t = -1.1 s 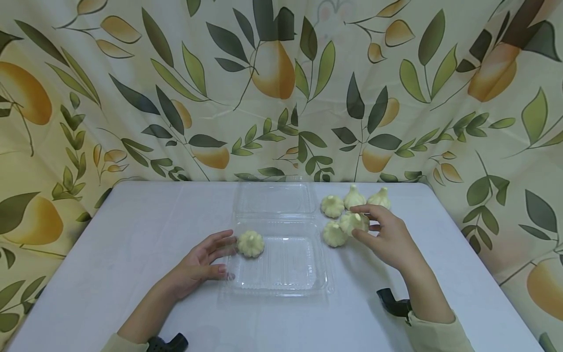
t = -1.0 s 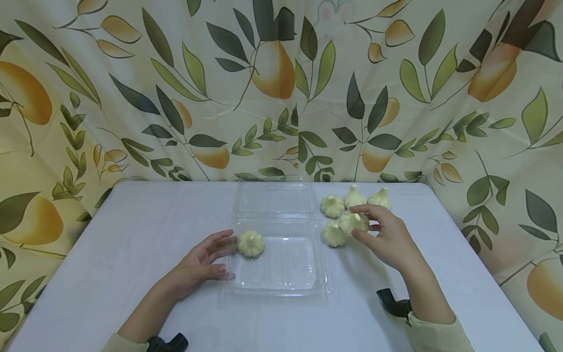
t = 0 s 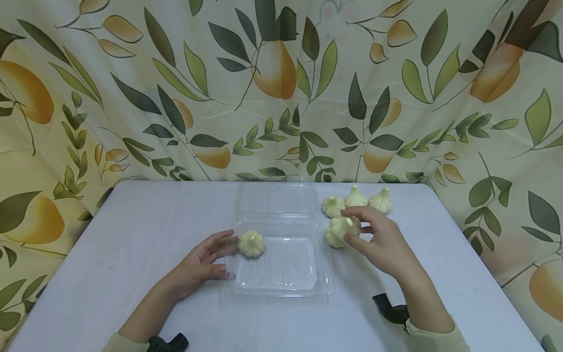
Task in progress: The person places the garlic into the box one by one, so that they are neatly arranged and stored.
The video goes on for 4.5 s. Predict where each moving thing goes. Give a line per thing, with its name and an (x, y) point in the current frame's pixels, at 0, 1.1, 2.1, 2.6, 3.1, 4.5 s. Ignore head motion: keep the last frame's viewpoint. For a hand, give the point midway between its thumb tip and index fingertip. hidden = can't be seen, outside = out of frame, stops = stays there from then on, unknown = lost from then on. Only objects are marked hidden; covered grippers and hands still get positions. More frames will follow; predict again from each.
white garlic bulb: (343, 228) (332, 232) (322, 238) (316, 241) (303, 248) (268, 265)
right hand: (353, 224) (342, 230) (332, 235) (325, 239) (311, 247) (276, 263)

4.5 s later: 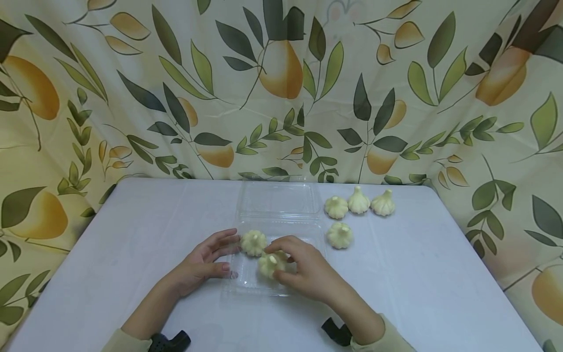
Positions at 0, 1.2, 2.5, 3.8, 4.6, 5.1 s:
white garlic bulb: (271, 265) (253, 269) stops
right hand: (279, 263) (261, 265) (255, 270) (294, 240) (331, 223) (340, 220)

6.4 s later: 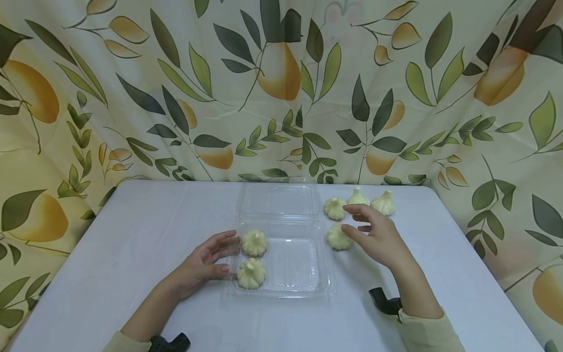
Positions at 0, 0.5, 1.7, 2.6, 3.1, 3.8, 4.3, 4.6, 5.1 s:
right hand: (352, 216) (355, 217) (347, 226) (344, 231) unknown

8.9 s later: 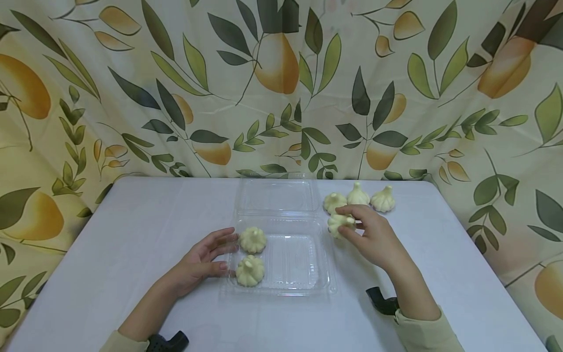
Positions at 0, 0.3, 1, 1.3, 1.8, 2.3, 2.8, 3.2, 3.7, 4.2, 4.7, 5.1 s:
white garlic bulb: (340, 225) (340, 225) (339, 225) (339, 224) (335, 225) (329, 227) (322, 230) (317, 232) (311, 236) (305, 239) (299, 237) (292, 237)
right hand: (348, 220) (348, 220) (347, 219) (346, 219) (343, 220) (336, 223) (329, 227) (324, 230) (317, 233) (311, 236) (304, 234) (297, 235)

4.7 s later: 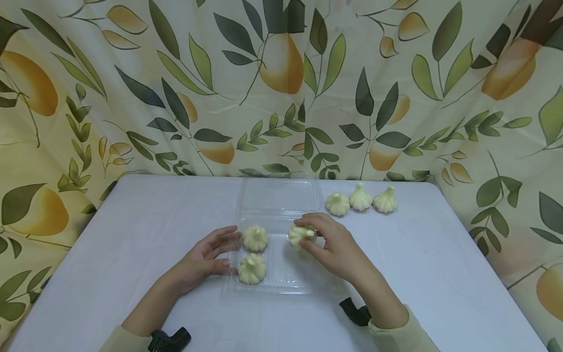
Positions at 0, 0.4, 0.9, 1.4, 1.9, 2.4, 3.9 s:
white garlic bulb: (302, 236) (295, 236) (285, 237) (281, 239) stops
right hand: (307, 233) (300, 234) (291, 233) (287, 234) (286, 236) (285, 238) (290, 237)

